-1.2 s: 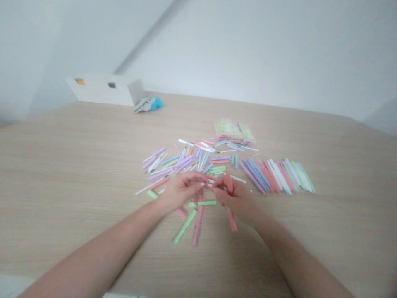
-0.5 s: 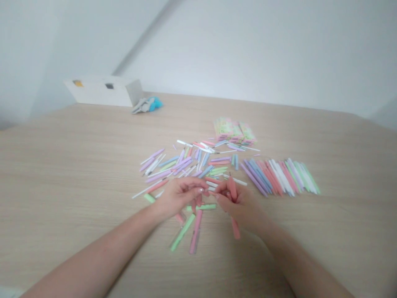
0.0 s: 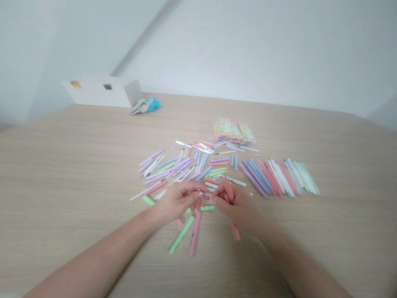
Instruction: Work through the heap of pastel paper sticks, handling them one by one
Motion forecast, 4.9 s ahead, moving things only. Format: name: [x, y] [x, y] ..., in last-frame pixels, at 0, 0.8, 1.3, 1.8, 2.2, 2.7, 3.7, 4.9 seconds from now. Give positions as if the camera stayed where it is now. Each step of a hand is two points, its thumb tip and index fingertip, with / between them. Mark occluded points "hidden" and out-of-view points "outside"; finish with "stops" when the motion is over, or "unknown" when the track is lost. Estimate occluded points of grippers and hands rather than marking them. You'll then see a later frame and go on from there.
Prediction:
pink pen barrel: [235, 229] [233, 231] [233, 231] [228, 227] [213, 199] [214, 190] [215, 187] [215, 182]
pink tapered pen grip: [230, 191] [233, 193] [234, 190] [231, 189] [237, 180] [242, 178] stops
white pen refill: hidden hidden [227, 216] [223, 213] [233, 204] [235, 202] [229, 216] hidden
pink pen barrel: [195, 234] [195, 234] [195, 234] [195, 234] [195, 234] [195, 234] [195, 234] [195, 220]
left hand: [202, 193]/[208, 194] [206, 194]/[210, 196] [207, 194]/[211, 194] [208, 194]/[211, 196] [204, 188]/[206, 189] [201, 186]/[205, 187] [201, 183]/[200, 181] [228, 259]/[233, 261]
right hand: [216, 200]/[216, 203] [213, 199]/[216, 204] [214, 194]/[212, 193] [214, 193]/[212, 195] [220, 182]/[220, 189] [224, 184]/[222, 182] [223, 185]/[221, 181] [223, 181]/[224, 179]

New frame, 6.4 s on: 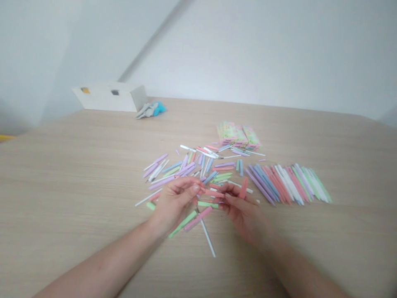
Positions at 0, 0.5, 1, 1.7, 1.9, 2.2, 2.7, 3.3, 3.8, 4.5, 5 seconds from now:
pink pen barrel: [215, 194] [211, 195] [210, 196] [207, 195] [200, 190] [197, 190] [194, 192] [201, 200] [202, 198] [210, 203] [214, 207]
pink tapered pen grip: [244, 188] [236, 194] [234, 194] [229, 198] [213, 219] [213, 207] [208, 221] [221, 219] [235, 202] [254, 185] hidden
white pen refill: [208, 238] [208, 238] [208, 238] [208, 238] [208, 238] [208, 238] [207, 239] [215, 217] [226, 208] [235, 194] [231, 197]
left hand: [204, 188]/[203, 185] [204, 188]/[203, 184] [202, 188]/[206, 186] [205, 190]/[206, 191] [197, 182]/[197, 183] [196, 181]/[195, 181] [195, 181]/[195, 181] [205, 190]/[204, 192] [209, 194]/[209, 196] [214, 208]/[217, 205] [218, 212]/[222, 216]
right hand: [226, 194]/[224, 189] [221, 198]/[213, 194] [218, 200]/[212, 196] [216, 199]/[210, 200] [208, 216]/[208, 224] [205, 216]/[206, 221] [205, 225]/[204, 225] [220, 220]/[221, 223] [224, 208]/[218, 195] [253, 179]/[242, 185] [237, 186]/[227, 194]

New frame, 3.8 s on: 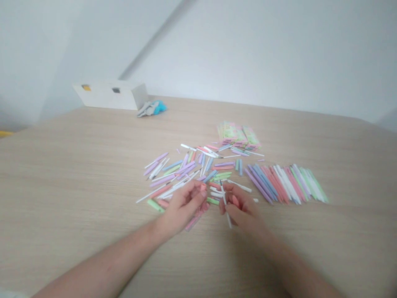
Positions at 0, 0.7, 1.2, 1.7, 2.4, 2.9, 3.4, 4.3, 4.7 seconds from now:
pink pen barrel: [202, 196] [210, 201] [214, 205] [217, 210] [217, 214] [216, 216] [181, 186] [177, 181] [178, 181]
pink tapered pen grip: [234, 200] [254, 184] hidden hidden [251, 192] [246, 194] [239, 196] [198, 204] [193, 200]
white pen refill: [226, 205] [235, 192] [230, 195] [229, 201] [227, 199] [225, 202] [182, 158] [175, 156] [176, 156]
left hand: [209, 192]/[209, 194] [214, 206]/[217, 203] [218, 209]/[221, 213] [220, 215]/[223, 217] [220, 214]/[224, 219] [222, 218]/[224, 225] [186, 171]/[188, 171] [181, 168]/[183, 167] [181, 169]/[184, 168]
right hand: [223, 206]/[217, 193] [253, 178]/[241, 183] [237, 184]/[226, 192] [234, 189]/[227, 201] [235, 185]/[232, 191] [230, 189]/[231, 198] [226, 196]/[223, 196] [194, 205]/[190, 206] [191, 200]/[190, 201]

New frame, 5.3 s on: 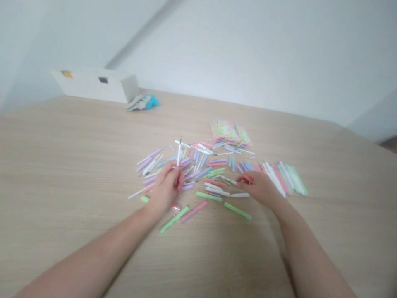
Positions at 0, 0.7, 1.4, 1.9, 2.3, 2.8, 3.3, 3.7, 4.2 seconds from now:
pink pen barrel: [177, 179] [187, 186] [199, 197] [200, 198] [201, 200] [200, 198] [197, 197] [198, 195] [198, 193]
pink tapered pen grip: [246, 179] [238, 185] [260, 183] [252, 188] [246, 190] [248, 188] [246, 189] [239, 190] [239, 189]
white pen refill: [179, 155] [194, 165] [216, 190] [216, 191] [216, 194] [216, 192] [215, 192] stops
left hand: [181, 168]/[184, 168] [192, 176]/[194, 180] [207, 198]/[205, 206] [206, 199]/[205, 208] [206, 201]/[207, 209] [207, 201]/[214, 203] [206, 201]/[205, 205] [204, 199]/[207, 198] [202, 197]/[205, 194]
right hand: [239, 182]/[236, 184] [236, 186]/[239, 192] [238, 180]/[234, 179] [232, 187]/[227, 185] [226, 192]/[222, 192] [227, 190]/[224, 188] [227, 191]/[222, 188] [224, 191]/[221, 191] [224, 190]/[220, 193]

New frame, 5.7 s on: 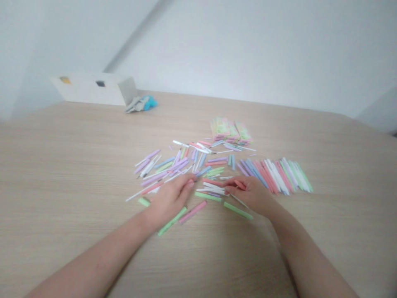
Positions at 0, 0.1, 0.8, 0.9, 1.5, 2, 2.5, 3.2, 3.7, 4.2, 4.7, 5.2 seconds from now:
pink pen barrel: [188, 184] [187, 180] [193, 194] [194, 194] [198, 194] [209, 191] [213, 188] [228, 180] [211, 191] [210, 200] [208, 198] [206, 191]
pink tapered pen grip: [240, 185] [240, 186] [215, 203] [217, 201] [223, 205] [235, 194] [243, 188] [256, 178] [242, 201] [239, 211] [236, 204] [236, 196]
white pen refill: [210, 190] [209, 193] [205, 201] stops
left hand: [192, 184]/[198, 181] [190, 179]/[194, 178] [194, 176]/[194, 180] [195, 176]/[192, 180] [197, 184]/[200, 185] [202, 191]/[205, 195] [201, 192]/[207, 195] [202, 194]/[208, 194] [201, 189]/[204, 192] [202, 194]/[206, 191] [202, 191]/[203, 191] [202, 187]/[202, 187]
right hand: [228, 188]/[222, 189] [227, 190]/[221, 191] [213, 202]/[212, 204] [213, 200]/[210, 200] [205, 207]/[199, 204] [216, 192]/[210, 184] [225, 182]/[222, 180] [244, 170]/[239, 174] [222, 193]/[221, 190] [218, 207]/[209, 198] [214, 203]/[203, 198] [216, 195]/[211, 194]

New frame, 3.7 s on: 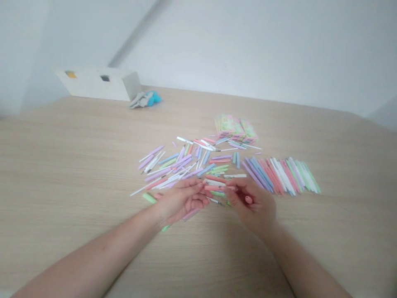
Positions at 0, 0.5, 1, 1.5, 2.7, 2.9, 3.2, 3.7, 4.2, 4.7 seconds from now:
pink pen barrel: [216, 189] [215, 197] [213, 196] [211, 189] [210, 181] [203, 184] [193, 178] [194, 176] [196, 175] [203, 182]
pink tapered pen grip: [249, 199] [246, 210] [242, 203] [243, 195] [228, 187] [223, 193] [228, 194] [223, 197] [275, 174] [255, 182]
white pen refill: [214, 200] [214, 200] [214, 200] [214, 200] [214, 200] [214, 200] [214, 200] [209, 195] [241, 173] [227, 181]
left hand: [206, 187]/[209, 189] [207, 191]/[211, 188] [207, 188]/[208, 188] [207, 184]/[207, 184] [198, 178]/[204, 176] [207, 184]/[209, 189] [197, 174]/[199, 183] [197, 174]/[201, 182] [194, 178]/[203, 172] [201, 185]/[212, 180]
right hand: [228, 191]/[227, 188] [224, 205]/[215, 196] [220, 201]/[208, 196] [222, 192]/[216, 191] [215, 189]/[209, 183] [210, 193]/[205, 192] [221, 196]/[220, 200] [223, 199]/[221, 202] [252, 172]/[250, 170] [236, 181]/[233, 181]

